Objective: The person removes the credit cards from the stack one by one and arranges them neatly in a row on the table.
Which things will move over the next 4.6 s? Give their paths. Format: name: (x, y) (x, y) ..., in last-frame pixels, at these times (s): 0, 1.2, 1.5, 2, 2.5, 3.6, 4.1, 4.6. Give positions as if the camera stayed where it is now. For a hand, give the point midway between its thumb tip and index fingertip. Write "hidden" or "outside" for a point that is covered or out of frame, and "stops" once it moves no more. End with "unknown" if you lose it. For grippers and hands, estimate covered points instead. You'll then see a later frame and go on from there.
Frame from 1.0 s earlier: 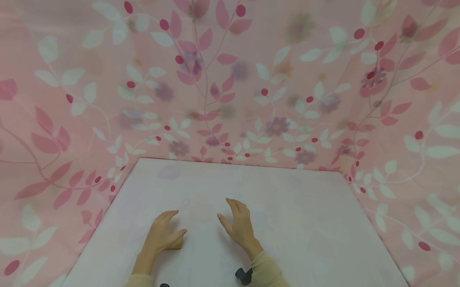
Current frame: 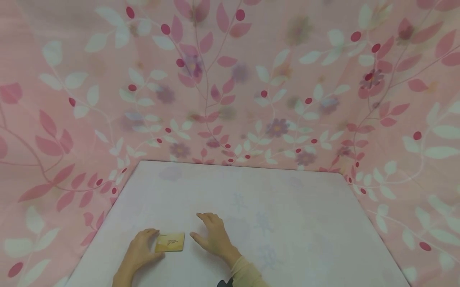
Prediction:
yellow credit card: (170, 242) (171, 243) (172, 244) (172, 244) (171, 245) (179, 237) (188, 233) (199, 230)
left hand: (158, 246) (161, 245) (161, 245) (161, 246) (160, 247) (166, 239) (177, 235) (185, 233)
right hand: (191, 226) (174, 247) (176, 246) (176, 245) (175, 245) (185, 236) (194, 232) (204, 230)

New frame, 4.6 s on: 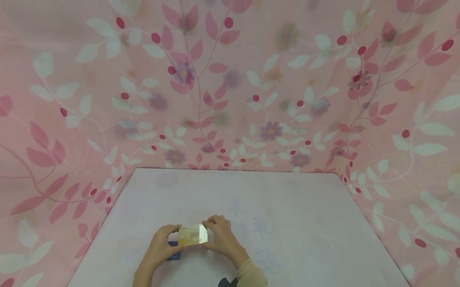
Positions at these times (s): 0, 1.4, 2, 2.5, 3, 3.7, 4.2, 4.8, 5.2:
yellow credit card: (193, 235) (224, 232) (232, 231) (240, 231) (249, 230) (258, 231) (265, 232) (273, 232) (278, 233)
left hand: (181, 239) (212, 234) (220, 233) (229, 232) (238, 231) (248, 232) (254, 234) (263, 235) (268, 236)
right hand: (200, 235) (231, 233) (239, 232) (248, 232) (257, 231) (266, 232) (272, 233) (280, 234) (285, 234)

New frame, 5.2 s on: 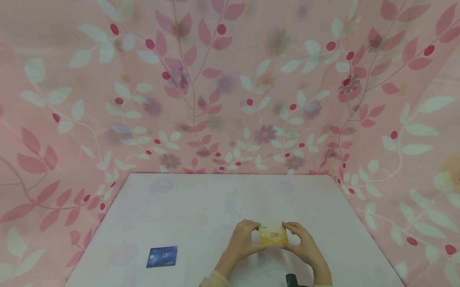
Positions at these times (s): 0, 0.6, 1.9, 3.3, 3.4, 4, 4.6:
yellow credit card: (273, 235) (282, 238) (295, 240) (297, 243) (297, 243) (297, 246) (297, 248)
left hand: (263, 238) (272, 240) (285, 242) (288, 245) (288, 246) (288, 248) (289, 251)
right hand: (280, 236) (288, 238) (302, 243) (305, 245) (304, 246) (304, 248) (304, 251)

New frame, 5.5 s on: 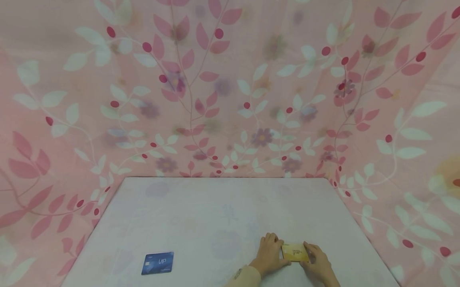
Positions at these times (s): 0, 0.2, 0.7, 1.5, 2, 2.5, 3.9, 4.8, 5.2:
left hand: (287, 256) (287, 255) (287, 254) (287, 254) (286, 254) (286, 254) (282, 252) (260, 248) (248, 249)
right hand: (302, 255) (302, 256) (303, 255) (303, 257) (303, 257) (304, 257) (306, 254) (298, 252) (290, 250)

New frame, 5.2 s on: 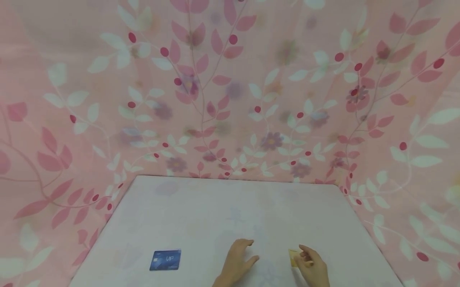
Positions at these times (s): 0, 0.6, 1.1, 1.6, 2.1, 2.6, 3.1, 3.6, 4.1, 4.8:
left hand: (255, 251) (232, 250) (197, 253) (172, 256) (166, 258) (164, 262) (163, 264) (161, 263) (161, 263) (160, 268)
right hand: (297, 255) (278, 255) (252, 259) (233, 261) (211, 259) (186, 263) (171, 266) (168, 264) (168, 263) (166, 268)

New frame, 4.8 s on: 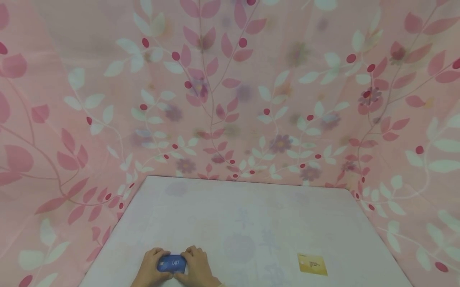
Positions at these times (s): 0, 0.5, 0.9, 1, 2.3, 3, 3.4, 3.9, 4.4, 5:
blue credit card: (172, 264) (171, 265) (171, 265) (171, 266) (170, 265) (171, 266) (170, 264) (171, 264) (177, 263) (185, 261)
right hand: (174, 267) (174, 269) (175, 269) (175, 270) (177, 268) (177, 270) (175, 267) (177, 267) (183, 266) (192, 263)

